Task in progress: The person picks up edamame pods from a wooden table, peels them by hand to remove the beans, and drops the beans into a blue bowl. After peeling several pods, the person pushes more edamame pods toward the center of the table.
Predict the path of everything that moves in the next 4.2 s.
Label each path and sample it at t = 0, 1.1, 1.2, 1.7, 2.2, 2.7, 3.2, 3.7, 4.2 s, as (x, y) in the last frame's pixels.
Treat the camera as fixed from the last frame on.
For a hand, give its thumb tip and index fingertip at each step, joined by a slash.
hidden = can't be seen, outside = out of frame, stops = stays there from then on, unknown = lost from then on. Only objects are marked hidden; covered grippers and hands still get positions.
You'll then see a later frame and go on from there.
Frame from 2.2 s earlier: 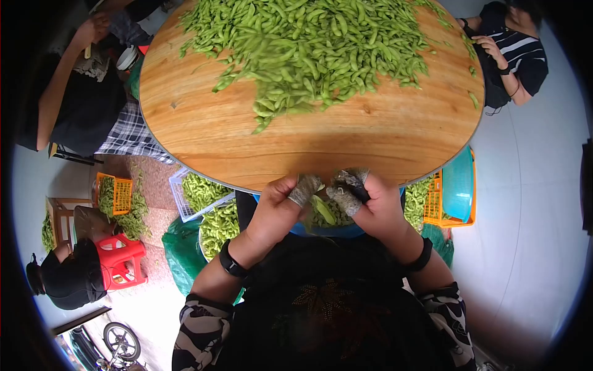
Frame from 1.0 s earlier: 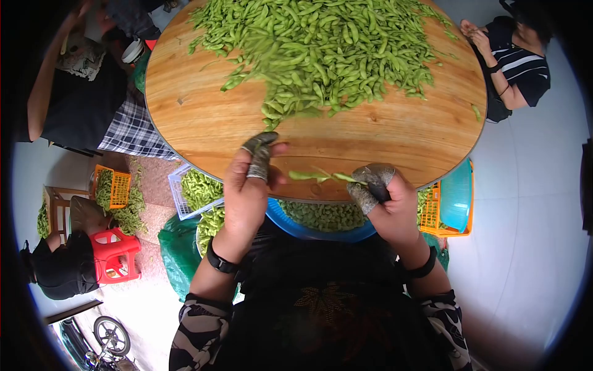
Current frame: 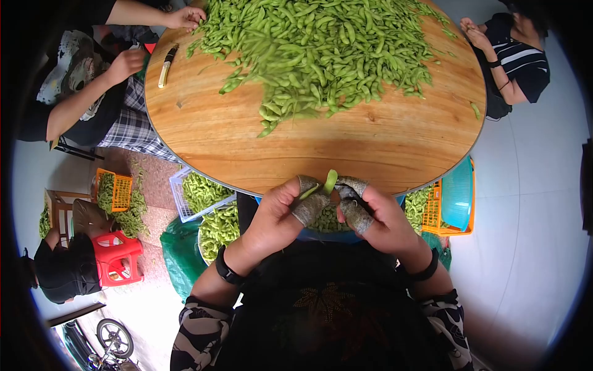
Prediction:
small black blade tool: (347, 193) (346, 192) (345, 191) (350, 203) (344, 210) (353, 211) (370, 231) (334, 205) (359, 204)
edamame pods joined by a stem: (324, 185) (330, 188) (331, 186) (328, 215) (327, 207) (308, 191) (295, 165) (340, 169) (232, 172)
left hand: (322, 202)/(325, 195) (321, 200)/(320, 193) (326, 199)/(326, 192) (324, 225)/(325, 228) (311, 218)/(315, 220) (290, 178)/(306, 177) (280, 160)/(303, 157) (296, 164)/(337, 172) (215, 192)/(215, 172)
right hand: (346, 207)/(334, 188) (341, 201)/(333, 199) (343, 201)/(335, 201) (340, 218)/(342, 195) (339, 220)/(340, 205) (335, 221)/(338, 205) (359, 218)/(363, 208) (322, 213)/(323, 195) (336, 216)/(339, 203)

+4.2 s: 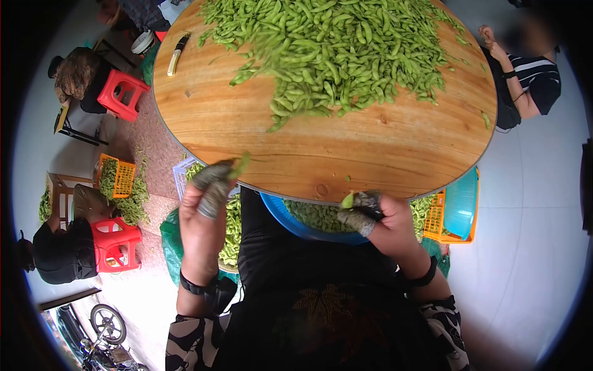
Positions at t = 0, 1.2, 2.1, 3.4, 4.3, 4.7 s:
small black blade tool: (368, 208) (367, 118) (374, 174) (352, 203) (358, 205) (358, 221)
green edamame pod: hidden (356, 108) (328, 163) (340, 196) (343, 204) (306, 201)
left hand: (220, 186)/(222, 165) (196, 162)/(192, 149) (304, 199)/(310, 196) (326, 216)/(334, 209) (326, 226)/(334, 226) (287, 223)/(300, 212)
right hand: (343, 218)/(347, 205) (351, 124)/(364, 112) (349, 178)/(351, 160) (357, 215)/(339, 205) (353, 214)/(357, 193) (352, 226)/(353, 209)

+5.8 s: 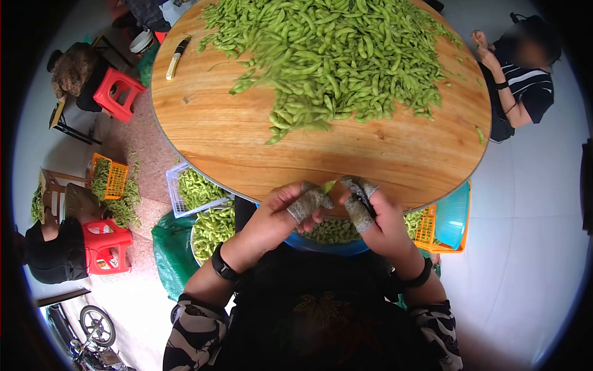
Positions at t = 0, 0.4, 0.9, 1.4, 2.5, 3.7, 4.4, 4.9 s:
small black blade tool: (361, 197) (348, 204) (346, 208) (354, 215) (365, 216) hidden (365, 197) (359, 191)
green edamame pod: (327, 187) (330, 193) (331, 205) (335, 207) (338, 205) (340, 205) (343, 212) (345, 207)
left hand: (316, 202)/(323, 205) (322, 208)/(330, 198) (329, 219)/(324, 211) (330, 221)/(332, 226) (324, 221)/(335, 214) (330, 210)/(332, 212) (336, 222)/(334, 224) (340, 223)/(331, 218)
right hand: (349, 207)/(348, 183) (343, 218)/(335, 190) (344, 217)/(328, 204) (351, 231)/(338, 213) (361, 229)/(358, 203) (353, 214)/(336, 205) (351, 208)/(349, 206) (348, 207)/(342, 194)

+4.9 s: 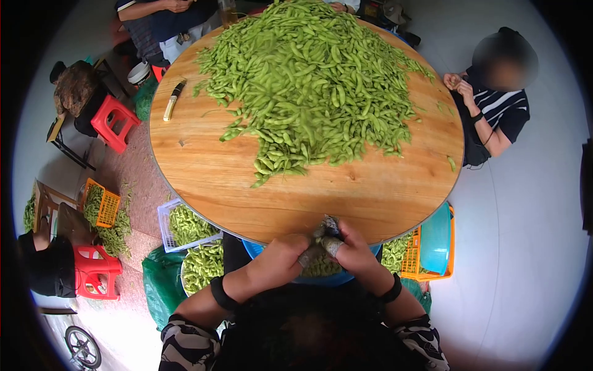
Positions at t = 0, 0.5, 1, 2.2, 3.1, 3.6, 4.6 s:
small black blade tool: (331, 226) (335, 243) (330, 230) (347, 210) (323, 242) (321, 245) (330, 259)
green edamame pod: hidden hidden hidden (312, 206) (310, 235) (311, 240) (306, 253)
left hand: (315, 254)/(307, 250) (306, 246)/(307, 246) (301, 249)/(308, 245) (285, 233)/(292, 228) (302, 251)/(306, 242) (300, 249)/(296, 246) (289, 263)/(289, 259)
right hand: (322, 240)/(317, 230) (317, 253)/(322, 231) (314, 243)/(316, 229) (325, 216)/(328, 209) (324, 258)/(314, 246) (318, 259)/(308, 242) (324, 263)/(327, 250)

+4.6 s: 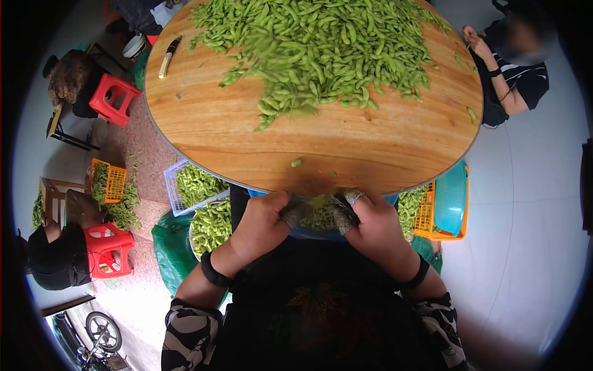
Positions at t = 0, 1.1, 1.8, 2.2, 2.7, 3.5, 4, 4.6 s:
small black blade tool: (346, 208) (318, 195) (319, 207) (301, 196) (379, 103) (348, 183) (344, 195) (352, 191)
green edamame pod: (319, 201) (302, 206) (206, 179) hidden hidden hidden hidden hidden
green edamame pod: hidden hidden hidden hidden (371, 101) (333, 173) (329, 190) (327, 189)
left hand: (299, 213)/(299, 209) (297, 226)/(303, 223) (192, 188)/(195, 187) (176, 179)/(172, 174) (228, 178)/(224, 168) (323, 190)/(329, 184) (319, 208)/(323, 200) (316, 210)/(324, 210)
right hand: (340, 213)/(342, 197) (312, 221)/(305, 205) (318, 213)/(314, 197) (309, 198)/(307, 186) (375, 108)/(384, 101) (348, 202)/(338, 177) (345, 205)/(328, 191) (341, 208)/(336, 185)

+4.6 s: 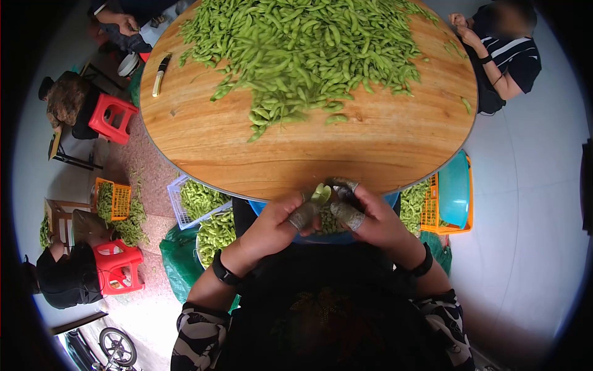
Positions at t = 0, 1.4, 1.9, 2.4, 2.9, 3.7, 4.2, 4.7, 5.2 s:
small black blade tool: (346, 194) (338, 203) (339, 129) (335, 189) (331, 198) (336, 199) (339, 213) (343, 193) (341, 192)
green edamame pod: (321, 194) (297, 198) hidden hidden hidden hidden hidden hidden hidden
green edamame pod: (336, 118) (336, 118) (324, 125) (310, 181) (318, 199) (319, 195) (318, 220) (321, 210) (321, 202)
left hand: (311, 215)/(319, 215) (279, 207)/(284, 210) (219, 191)/(216, 179) (304, 200)/(312, 193) (309, 214)/(315, 204) (303, 193)/(316, 210) (314, 244)/(316, 248) (314, 217)/(314, 221) (309, 205)/(314, 212)
right hand: (336, 212)/(329, 189) (327, 213)/(330, 206) (335, 137)/(337, 125) (334, 204)/(323, 179) (330, 209)/(315, 200) (334, 211)/(322, 199) (325, 232)/(329, 227) (328, 216)/(324, 201) (324, 208)/(327, 196)

